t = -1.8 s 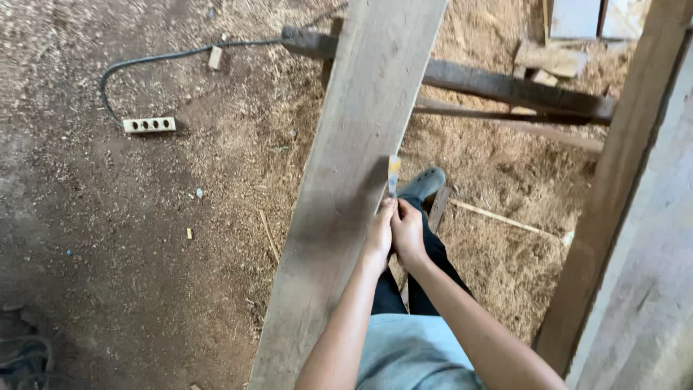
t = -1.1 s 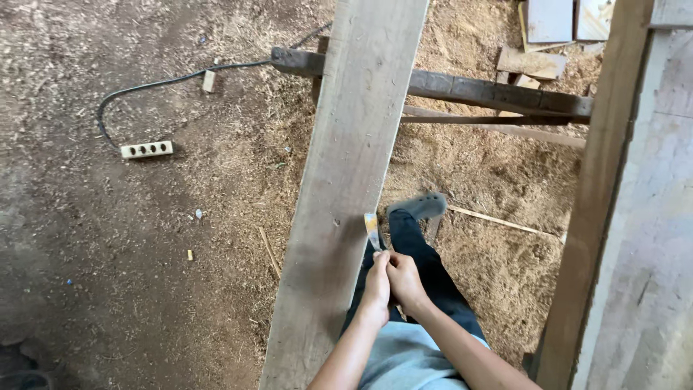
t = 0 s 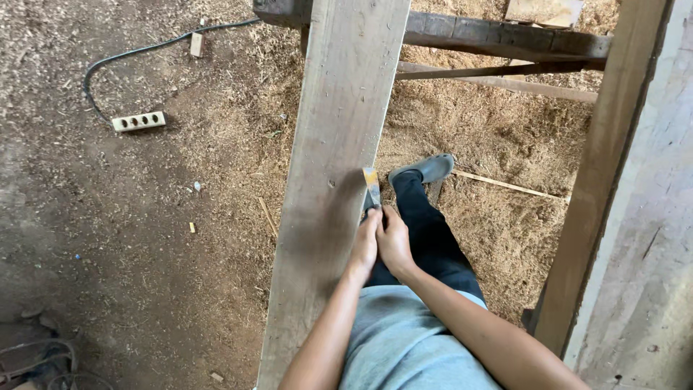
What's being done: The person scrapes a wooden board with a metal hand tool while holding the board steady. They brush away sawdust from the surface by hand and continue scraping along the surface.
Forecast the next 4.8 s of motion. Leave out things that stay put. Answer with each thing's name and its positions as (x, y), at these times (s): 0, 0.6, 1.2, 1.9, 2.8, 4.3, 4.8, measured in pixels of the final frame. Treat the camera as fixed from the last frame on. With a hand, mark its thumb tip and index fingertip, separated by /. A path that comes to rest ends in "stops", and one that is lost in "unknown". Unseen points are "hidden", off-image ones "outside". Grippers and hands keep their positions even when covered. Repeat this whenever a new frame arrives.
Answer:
metal scraper with yellow-stained blade: (376, 200) (377, 207) (373, 209) (384, 199) (380, 164) (378, 164) (382, 152)
left hand: (376, 212)/(387, 217) (372, 210)/(385, 212) (374, 225)/(387, 231) (381, 209)/(393, 219) (379, 182)/(391, 191) (374, 180)/(384, 178) (378, 170)/(390, 173)
right hand: (375, 216)/(377, 213) (375, 215)/(376, 209) (375, 229)/(375, 223) (382, 214)/(381, 215) (377, 186)/(371, 188) (377, 184)/(374, 181) (377, 176)/(375, 179)

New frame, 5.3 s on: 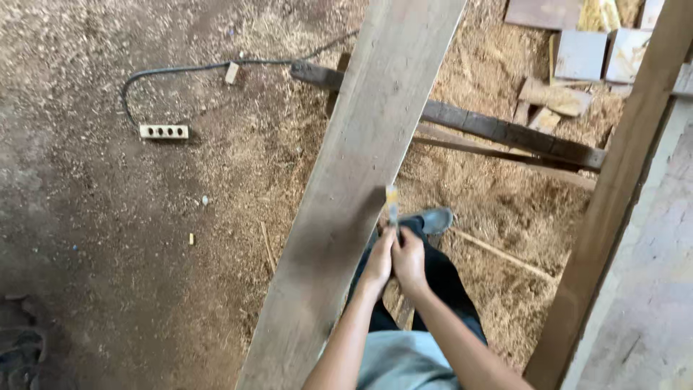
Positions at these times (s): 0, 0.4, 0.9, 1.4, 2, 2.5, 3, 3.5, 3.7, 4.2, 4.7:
metal scraper with yellow-stained blade: (393, 217) (391, 229) (387, 229) (435, 242) (418, 223) (413, 241) (433, 228) (444, 230) (443, 233) (447, 233) (440, 236)
left hand: (390, 223)/(400, 228) (387, 232)/(400, 232) (384, 241)/(396, 246) (386, 229)/(365, 199) (390, 212)/(374, 184) (408, 222)/(410, 195) (416, 209)/(413, 178) (419, 189)/(419, 158) (443, 206)/(454, 174) (418, 152)/(401, 118) (432, 183)/(443, 153)
right hand: (390, 225)/(389, 221) (389, 232)/(386, 227) (385, 244)/(386, 240) (428, 255)/(425, 262) (414, 237)/(412, 241) (410, 250)/(405, 258) (432, 241)/(421, 246) (440, 239)/(429, 245) (440, 241)/(429, 246) (444, 244)/(432, 251) (436, 245)/(425, 250)

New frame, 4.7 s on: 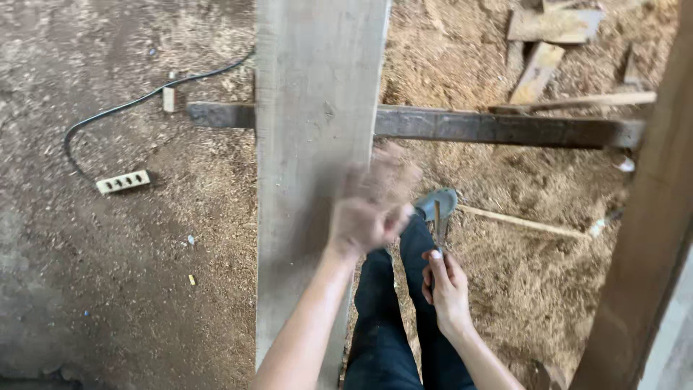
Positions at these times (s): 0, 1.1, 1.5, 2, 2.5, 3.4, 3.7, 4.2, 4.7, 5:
metal scraper with yellow-stained blade: (437, 241) (376, 240) (378, 218) (373, 242) (377, 211) (378, 242) (380, 233) (377, 254) (375, 246) (375, 221)
left hand: (411, 200)/(416, 163) (345, 237)/(346, 221) (346, 239)/(346, 224) (348, 234)/(344, 215) (351, 234)/(347, 218) (353, 226)/(351, 208) (352, 225)/(351, 206) (351, 226)/(352, 205) (352, 222)/(352, 202) (350, 219)/(349, 202)
right hand: (434, 253)/(422, 259) (370, 246)/(375, 241) (374, 240)/(377, 244) (368, 249)/(367, 254) (373, 239)/(378, 247) (374, 262)/(385, 272) (376, 252)/(386, 264) (368, 247)/(384, 263) (372, 255)/(379, 271) (371, 230)/(377, 246)

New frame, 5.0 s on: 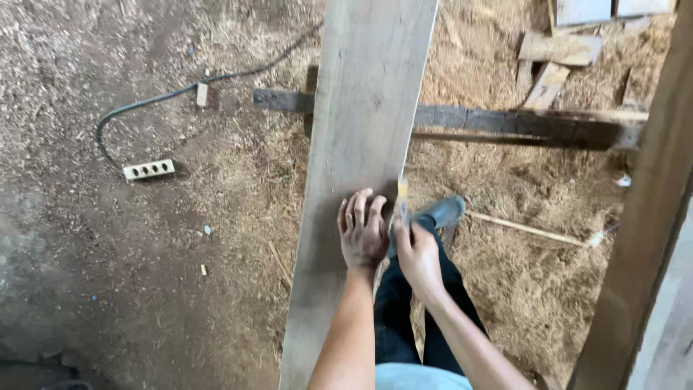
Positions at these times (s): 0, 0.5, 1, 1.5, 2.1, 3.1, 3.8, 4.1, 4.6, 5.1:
metal scraper with yellow-stained blade: (403, 212) (404, 205) (404, 237) (403, 235) (397, 230) (391, 251) (390, 238) (400, 222) (402, 243) (389, 241)
right hand: (399, 220)/(402, 236) (402, 231)/(411, 246) (395, 231)/(404, 241) (399, 248)/(409, 265) (391, 238)/(396, 250) (386, 250)/(390, 261) (390, 256)/(395, 273) (403, 244)/(400, 269) (402, 238)/(402, 264) (393, 253)/(392, 277)

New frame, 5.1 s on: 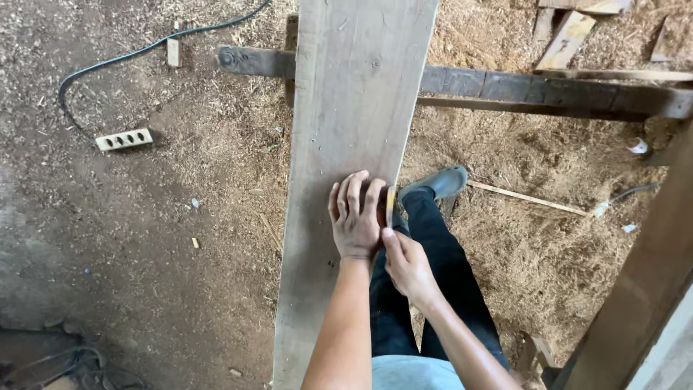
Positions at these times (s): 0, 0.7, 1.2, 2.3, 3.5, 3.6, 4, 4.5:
metal scraper with yellow-stained blade: (389, 222) (398, 222) (402, 225) (401, 189) (404, 192) (406, 195) (407, 209) (409, 171)
right hand: (393, 236)/(392, 261) (393, 232)/(391, 248) (402, 228)/(400, 251) (404, 217)/(408, 243) (402, 210)/(403, 237) (403, 209)/(403, 235) (402, 213)/(407, 231) (407, 199)/(410, 222)

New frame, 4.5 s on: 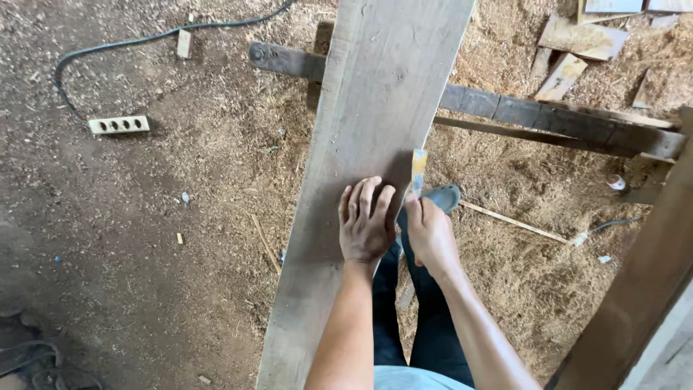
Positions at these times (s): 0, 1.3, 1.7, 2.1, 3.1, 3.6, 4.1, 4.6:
metal scraper with yellow-stained blade: (416, 187) (422, 194) (424, 162) (423, 161) (426, 191) (430, 167) (420, 191) (432, 156)
left hand: (391, 207)/(390, 190) (391, 205)/(391, 188) (388, 200)/(388, 185) (384, 205)/(385, 181) (395, 180)/(396, 148) (399, 181)/(396, 151) (393, 181)/(395, 149) (393, 206)/(391, 175)
right hand: (413, 214)/(413, 236) (421, 192)/(419, 222) (419, 177)/(417, 208) (421, 178)/(418, 206) (422, 185)/(419, 211) (426, 181)/(426, 211) (416, 200)/(417, 228) (426, 174)/(419, 203)

